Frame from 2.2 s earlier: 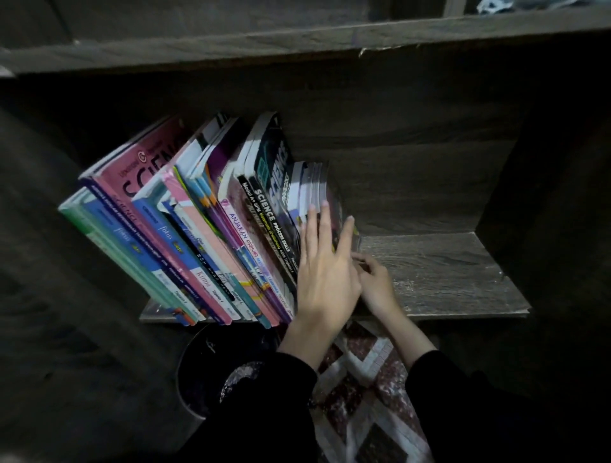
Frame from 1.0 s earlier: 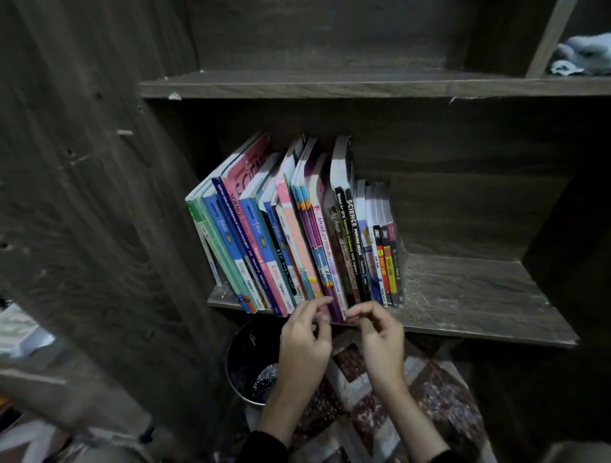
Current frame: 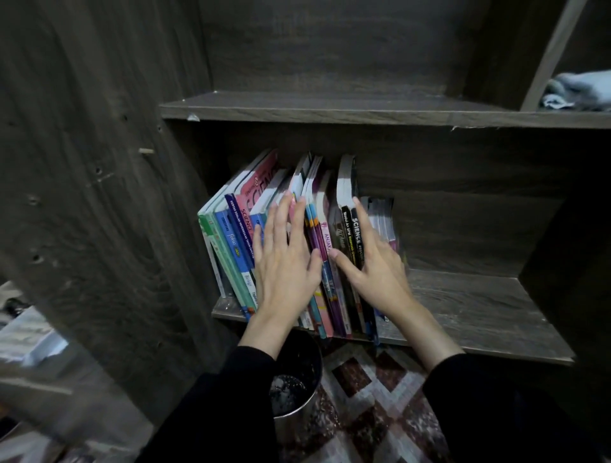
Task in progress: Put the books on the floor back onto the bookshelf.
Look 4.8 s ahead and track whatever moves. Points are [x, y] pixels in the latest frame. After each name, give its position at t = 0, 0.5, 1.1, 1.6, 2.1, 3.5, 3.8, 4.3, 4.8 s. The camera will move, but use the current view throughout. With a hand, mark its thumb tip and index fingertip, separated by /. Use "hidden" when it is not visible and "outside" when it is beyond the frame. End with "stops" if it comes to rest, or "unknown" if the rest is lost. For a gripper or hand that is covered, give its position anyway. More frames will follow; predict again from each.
thin white-edged paperback: [215, 267] hidden hidden hidden [202, 214] [195, 217] [188, 236] [194, 227] [184, 265]
bunch of green and blue textbooks: [232, 256] [231, 236] [232, 259] [230, 261] [230, 262] [230, 262] [230, 263] [228, 261] [222, 263]
left hand: [317, 250]/[298, 198] [247, 250]/[212, 204] [210, 262]/[182, 217] [217, 259]/[202, 213] [217, 264]/[210, 214] [208, 280]/[194, 237] [202, 301]/[182, 258] [204, 268]/[177, 225] [169, 248]/[173, 209]
right hand: [327, 249]/[357, 195] [287, 246]/[306, 191] [245, 241]/[230, 188] [242, 240]/[228, 189] [242, 240]/[227, 189] [244, 241]/[229, 188] [244, 241]/[229, 189] [244, 242]/[228, 188] [241, 245]/[221, 191]

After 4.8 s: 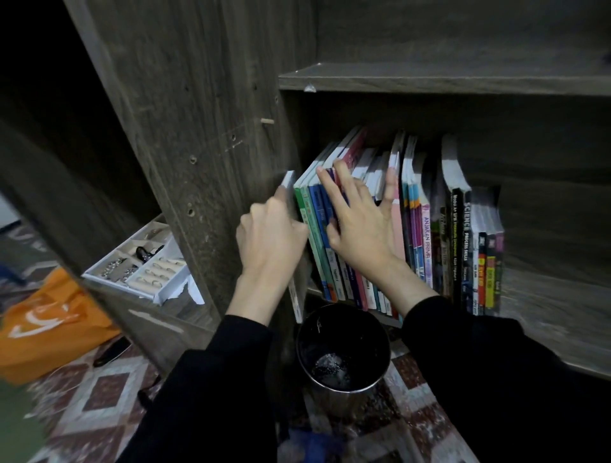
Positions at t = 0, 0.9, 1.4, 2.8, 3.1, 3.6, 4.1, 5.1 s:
thin white-edged paperback: [293, 234] outside [518, 249] [506, 252] stops
thick purple novel with a thin book: hidden hidden hidden hidden hidden [299, 192] [310, 188] [301, 220]
bunch of green and blue textbooks: [318, 237] [335, 233] [335, 233] [317, 224] [321, 245] [329, 247] [336, 244] [335, 246]
row of pink and black science textbooks: [401, 224] [404, 222] [404, 222] [399, 229] [400, 223] [410, 228] [427, 231] [424, 228]
left hand: [281, 216]/[284, 180] outside [540, 252]/[518, 204] [311, 236]/[290, 206] [314, 227]/[287, 191] [309, 244]/[303, 190] [311, 231]/[309, 186] [312, 250]/[304, 241]
right hand: [338, 221]/[327, 165] [594, 314]/outside [499, 300]/[505, 255] [353, 244]/[337, 226] [308, 203]/[295, 165] [311, 205]/[314, 178] [322, 203]/[332, 180] [320, 205]/[330, 180]

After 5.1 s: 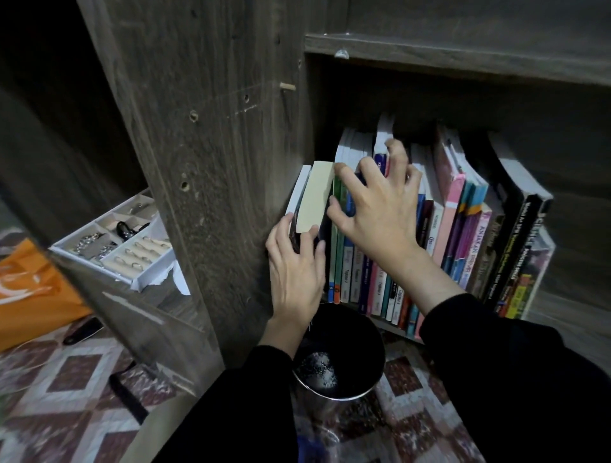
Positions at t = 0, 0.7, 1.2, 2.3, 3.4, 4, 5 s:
thick purple novel with a thin book: [310, 210] [308, 222] [301, 268] outside [534, 272] [509, 262] [538, 268]
bunch of green and blue textbooks: [346, 243] [346, 243] [334, 254] [320, 239] stops
row of pink and black science textbooks: [446, 234] [446, 229] [419, 223] [383, 219] stops
left hand: [319, 245]/[311, 234] [324, 242]/[313, 214] [308, 248]/[297, 217] outside [522, 334]/[535, 295] [491, 324]/[506, 279] [508, 301]/[537, 251]
right hand: [335, 195]/[349, 167] [335, 194]/[348, 166] [317, 196]/[325, 169] outside [552, 303]/[561, 285] [514, 294]/[537, 274] [562, 292]/[574, 260]

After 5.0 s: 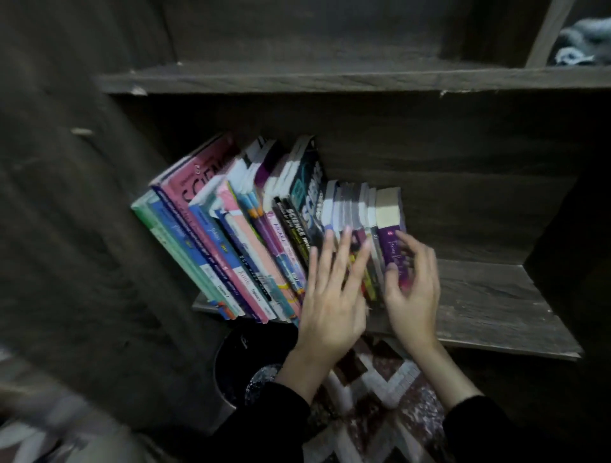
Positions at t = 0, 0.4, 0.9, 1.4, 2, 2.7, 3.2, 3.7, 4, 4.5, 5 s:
thick purple novel with a thin book: [391, 243] [384, 254] stops
bunch of green and blue textbooks: [186, 253] [172, 225] [177, 232] [185, 243] [184, 242] [179, 239] [175, 233] [169, 230] [157, 233] [154, 247] [154, 247]
row of pink and black science textbooks: [253, 234] [258, 231] [263, 237] [263, 243] [263, 243] [264, 244] [256, 245] stops
left hand: [354, 282]/[360, 234] [207, 235]/[154, 218] [204, 250]/[145, 227] [236, 261]/[157, 239] [240, 262]/[161, 242] [240, 263]/[163, 242] [220, 257]/[155, 238] [208, 254]/[149, 244] [213, 262]/[172, 244] [223, 271]/[191, 251] [303, 275]/[215, 242]
right hand: [395, 262]/[398, 233] [224, 258]/[209, 227] [172, 209]/[155, 158] [249, 331]/[256, 291] [240, 345]/[265, 301] [218, 330]/[268, 311] [212, 349]/[229, 325] [205, 333]/[213, 323] [211, 340]/[218, 329] [257, 333]/[252, 318] [316, 329]/[353, 302]

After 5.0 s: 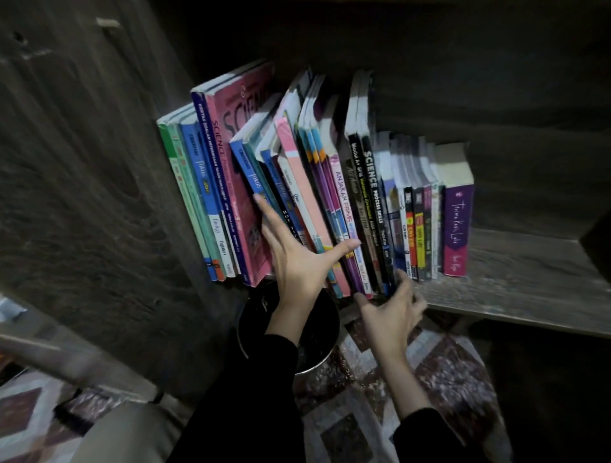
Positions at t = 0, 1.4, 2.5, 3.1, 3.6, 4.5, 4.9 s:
bunch of green and blue textbooks: [198, 196] [198, 196] [198, 196] [192, 179] [191, 180] [171, 180] [177, 183]
row of pink and black science textbooks: [305, 196] [291, 177] [295, 183] [298, 179] stops
left hand: [360, 236]/[258, 192] [299, 204]/[226, 186] [287, 209]/[235, 170] [206, 149]/[179, 87] [201, 172]/[185, 123] [192, 234]/[157, 178] [201, 196]/[122, 170]
right hand: [357, 296]/[397, 269] [310, 219]/[366, 150] [318, 194]/[397, 112] [226, 160]/[201, 74] [230, 159]/[194, 73] [213, 213]/[179, 147] [246, 223]/[184, 157]

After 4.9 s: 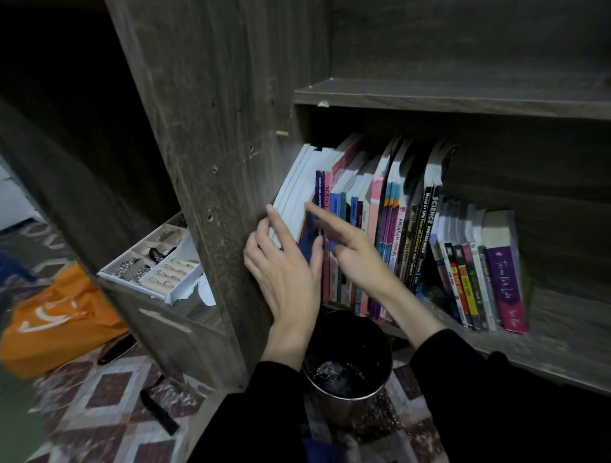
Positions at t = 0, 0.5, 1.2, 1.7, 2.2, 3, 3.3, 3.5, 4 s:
bunch of green and blue textbooks: [293, 224] [293, 224] [297, 239] [288, 299] [328, 390] outside [610, 269] [583, 281] [570, 282]
row of pink and black science textbooks: [374, 227] [373, 227] [371, 225] [369, 226] [354, 216] stops
left hand: [312, 236]/[267, 214] [315, 229]/[297, 186] [313, 222]/[304, 180] [292, 249]/[291, 207] [352, 333]/[355, 295] outside outside outside outside
right hand: [339, 257]/[306, 209] [340, 251]/[324, 193] [348, 253]/[352, 194] [324, 231]/[340, 197] [363, 353]/[339, 324] outside outside outside [570, 289]/[559, 282]

